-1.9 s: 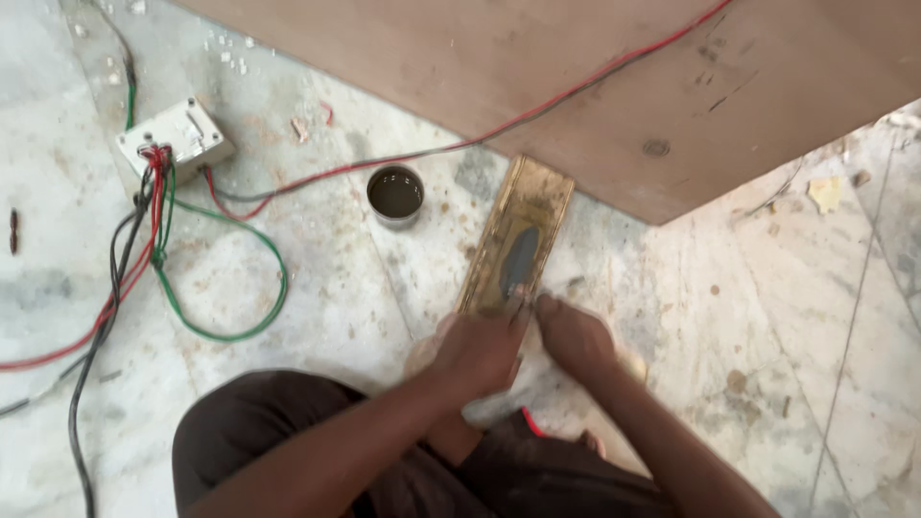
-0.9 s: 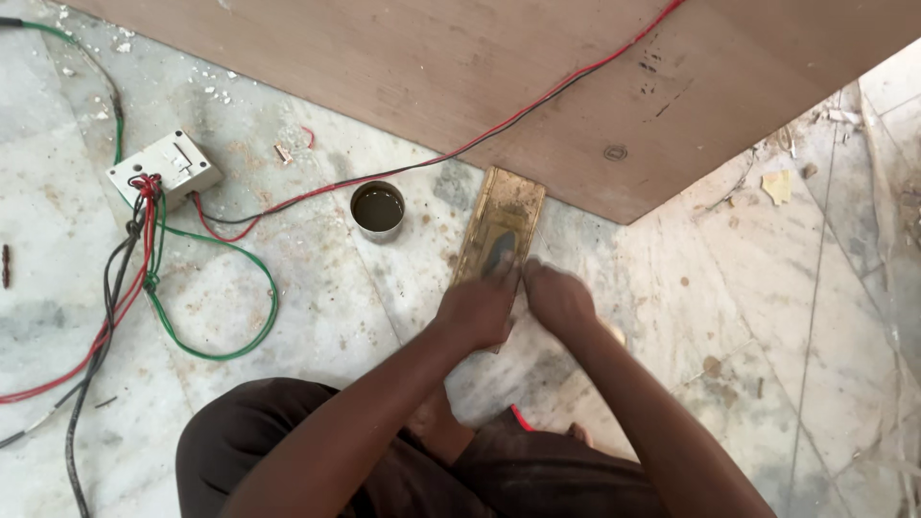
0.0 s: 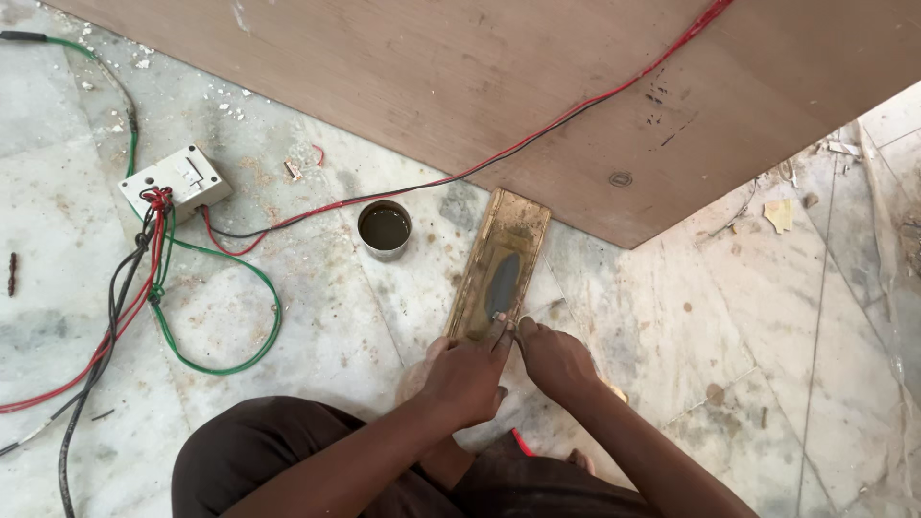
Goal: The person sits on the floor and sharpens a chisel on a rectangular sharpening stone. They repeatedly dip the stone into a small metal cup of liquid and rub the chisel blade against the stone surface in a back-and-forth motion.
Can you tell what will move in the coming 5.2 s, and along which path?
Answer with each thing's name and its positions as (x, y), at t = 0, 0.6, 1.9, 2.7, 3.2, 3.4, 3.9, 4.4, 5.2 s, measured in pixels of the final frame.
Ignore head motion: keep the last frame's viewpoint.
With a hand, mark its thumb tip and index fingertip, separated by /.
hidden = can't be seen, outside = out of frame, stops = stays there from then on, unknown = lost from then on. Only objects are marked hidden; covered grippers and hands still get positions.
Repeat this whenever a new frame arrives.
chisel with green and cream handle: (561, 357) (568, 314) (532, 400) (511, 390) (511, 397) (514, 399) (517, 365) (525, 352) (550, 361)
left hand: (500, 384)/(506, 320) (520, 343)/(519, 280) (527, 309)/(538, 287) (517, 311)/(532, 282) (511, 299)/(511, 269) (508, 289)/(513, 271) (518, 317)/(535, 277) (534, 339)/(534, 275) (510, 283)/(527, 257)
right hand: (525, 327)/(533, 331) (536, 294)/(542, 299) (564, 323)/(532, 341) (554, 321)/(518, 324) (546, 326)/(511, 335) (541, 329)/(509, 337) (544, 327)/(535, 294) (542, 329)/(549, 289) (560, 331)/(568, 295)

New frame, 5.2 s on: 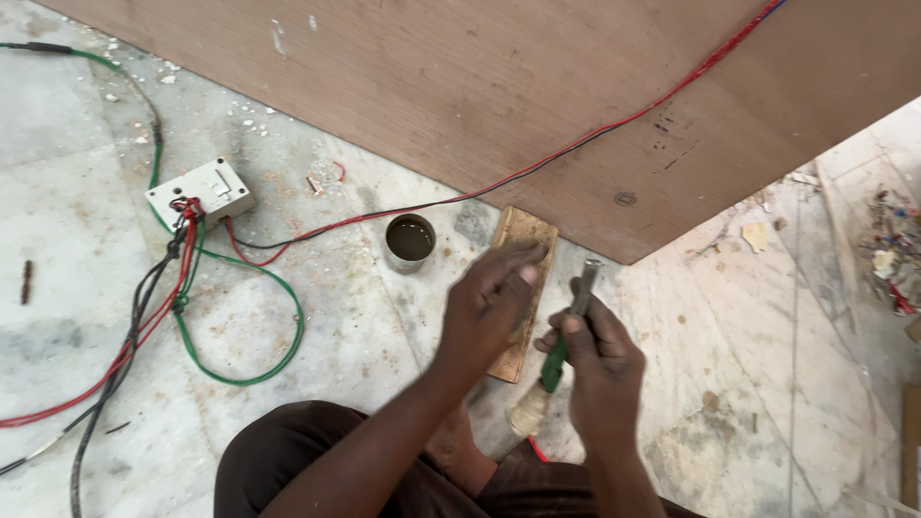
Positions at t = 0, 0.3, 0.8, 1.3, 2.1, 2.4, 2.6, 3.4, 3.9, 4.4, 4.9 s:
chisel with green and cream handle: (560, 350) (597, 372) (591, 368) (581, 365) (559, 343) (516, 276) (490, 252) (462, 239) (565, 310) (586, 338) (556, 314)
left hand: (528, 275)/(539, 252) (490, 266)/(479, 256) (456, 301)/(468, 268) (457, 291)/(466, 272) (517, 274)/(504, 276) (572, 272)/(563, 239) (563, 257)/(552, 233) (492, 220)/(483, 194) (452, 197)/(448, 184) (467, 213)/(465, 204) (407, 177)/(408, 167)
right hand: (569, 320)/(572, 288) (609, 335)/(601, 311) (606, 332)/(593, 311) (593, 329)/(579, 310) (549, 307)/(541, 300) (485, 276)/(468, 262) (470, 253)/(454, 241) (437, 246)/(414, 237) (545, 307)/(536, 281) (568, 335)/(547, 308) (539, 310)/(529, 286)

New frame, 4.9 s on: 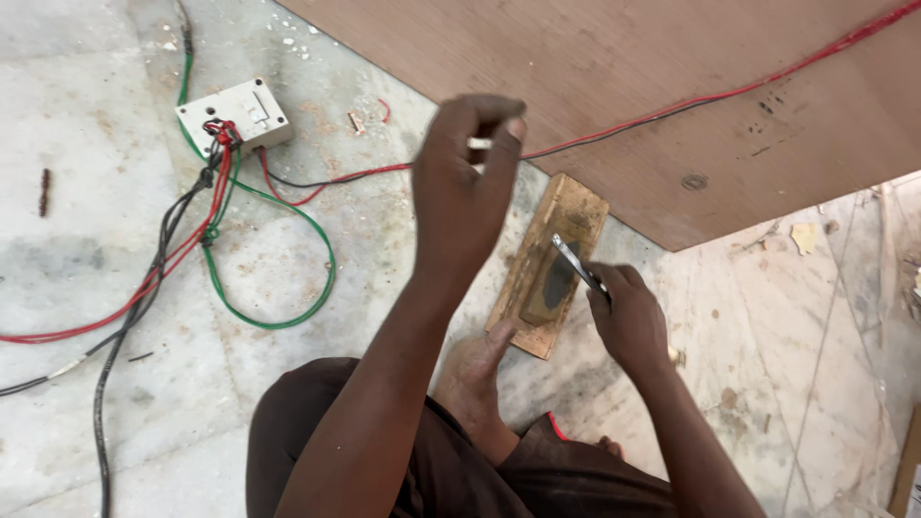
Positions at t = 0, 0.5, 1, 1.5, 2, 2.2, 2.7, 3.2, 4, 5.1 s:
chisel with green and cream handle: (612, 299) (530, 196) (596, 265) (649, 323) (625, 323) (616, 307) (548, 231) (528, 229) (640, 327) (622, 314)
left hand: (514, 124)/(514, 111) (438, 93)/(442, 82) (499, 135)/(495, 135) (518, 229)/(503, 227) (529, 211)/(514, 202) (470, 166)/(458, 155) (440, 178)/(446, 174) (449, 186)/(453, 182) (454, 168)/(438, 132) (552, 344)/(565, 289)
right hand: (593, 292)/(586, 264) (496, 200)/(490, 202) (579, 259)/(576, 246) (629, 311)/(632, 283) (606, 310)/(601, 282) (587, 290)/(589, 268) (526, 223)/(516, 213) (495, 219)/(492, 211) (617, 314)/(617, 285) (590, 308)/(581, 288)

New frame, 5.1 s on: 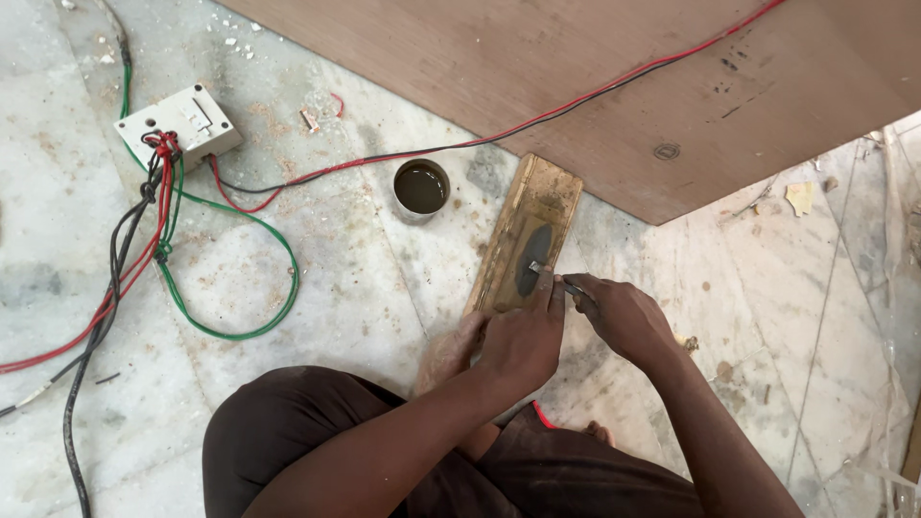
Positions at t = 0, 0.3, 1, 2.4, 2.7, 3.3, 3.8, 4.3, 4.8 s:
chisel with green and cream handle: (610, 305) (619, 301) (623, 295) (623, 281) (622, 303) (622, 308) (610, 298) (618, 277) (617, 329)
left hand: (539, 340)/(550, 282) (547, 341)/(551, 278) (544, 331)/(546, 273) (544, 309)/(545, 254) (538, 338)/(551, 273) (541, 347)/(548, 271) (534, 328)/(540, 257) (547, 313)/(546, 268) (533, 360)/(547, 284)
right hand: (576, 300)/(568, 279) (590, 296)/(572, 276) (581, 288)/(571, 278) (572, 272)/(576, 267) (575, 289)/(576, 280) (572, 298)/(573, 294) (563, 281)/(566, 271) (569, 261)/(572, 257) (571, 306)/(572, 297)

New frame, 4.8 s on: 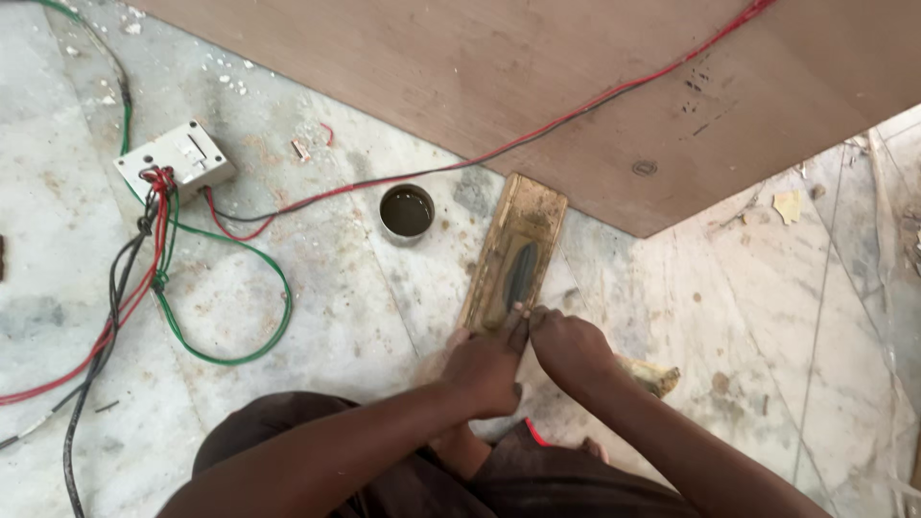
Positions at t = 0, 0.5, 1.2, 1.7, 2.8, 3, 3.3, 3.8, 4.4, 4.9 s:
chisel with green and cream handle: (594, 347) (597, 309) (589, 313) (591, 305) (590, 309) (594, 345) (589, 349) (594, 301) (592, 348) (598, 311)
left hand: (512, 379)/(524, 304) (518, 347)/(526, 276) (507, 341)/(514, 294) (519, 352)/(527, 286) (525, 352)/(526, 277) (520, 374)/(524, 294) (520, 387)/(523, 301) (533, 356)/(523, 303) (520, 386)/(527, 303) (530, 356)/(528, 277)
right hand: (550, 325)/(552, 316) (550, 293)/(553, 290) (546, 301)/(547, 295) (548, 303)/(550, 298) (543, 300)/(545, 295) (546, 329)/(547, 319) (538, 322)/(539, 318) (547, 301)/(546, 300) (542, 320)/(544, 314) (550, 303)/(551, 299)

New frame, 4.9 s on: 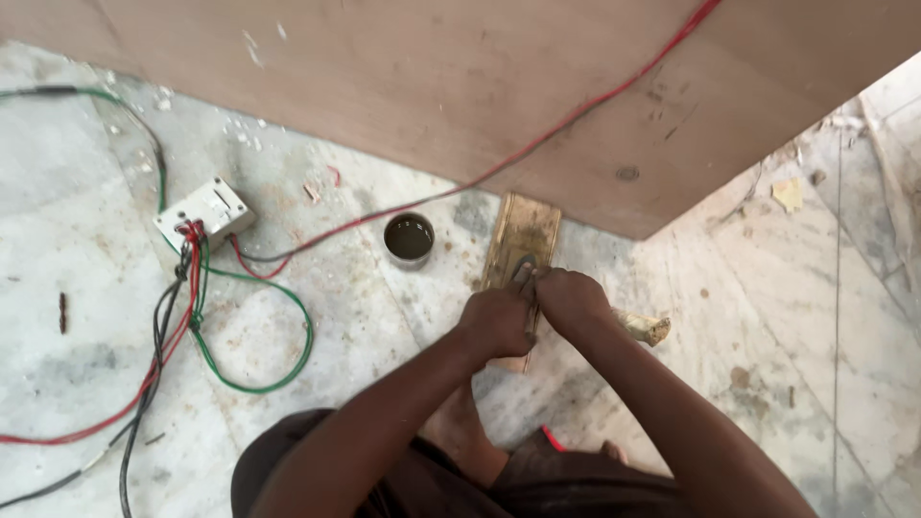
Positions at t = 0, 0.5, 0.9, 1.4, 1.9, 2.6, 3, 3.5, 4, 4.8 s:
chisel with green and cream handle: (594, 301) (589, 317) (592, 338) (595, 304) (596, 294) (597, 290) (621, 266) (559, 353) (534, 362) (474, 221)
left hand: (530, 349)/(524, 274) (524, 370)/(522, 295) (526, 375)/(526, 307) (533, 362)/(529, 289) (535, 346)/(527, 289) (541, 337)/(533, 279) (556, 303)/(546, 237) (549, 316)/(557, 286) (529, 321)/(538, 307) (464, 279)/(464, 265)
right hand: (549, 298)/(550, 294) (541, 307)/(548, 308) (542, 315)/(543, 311) (545, 298)/(548, 297) (547, 293)/(550, 293) (554, 284)/(557, 283) (578, 245)/(577, 245) (582, 303)/(548, 295) (574, 317)/(552, 328) (445, 226)/(444, 220)

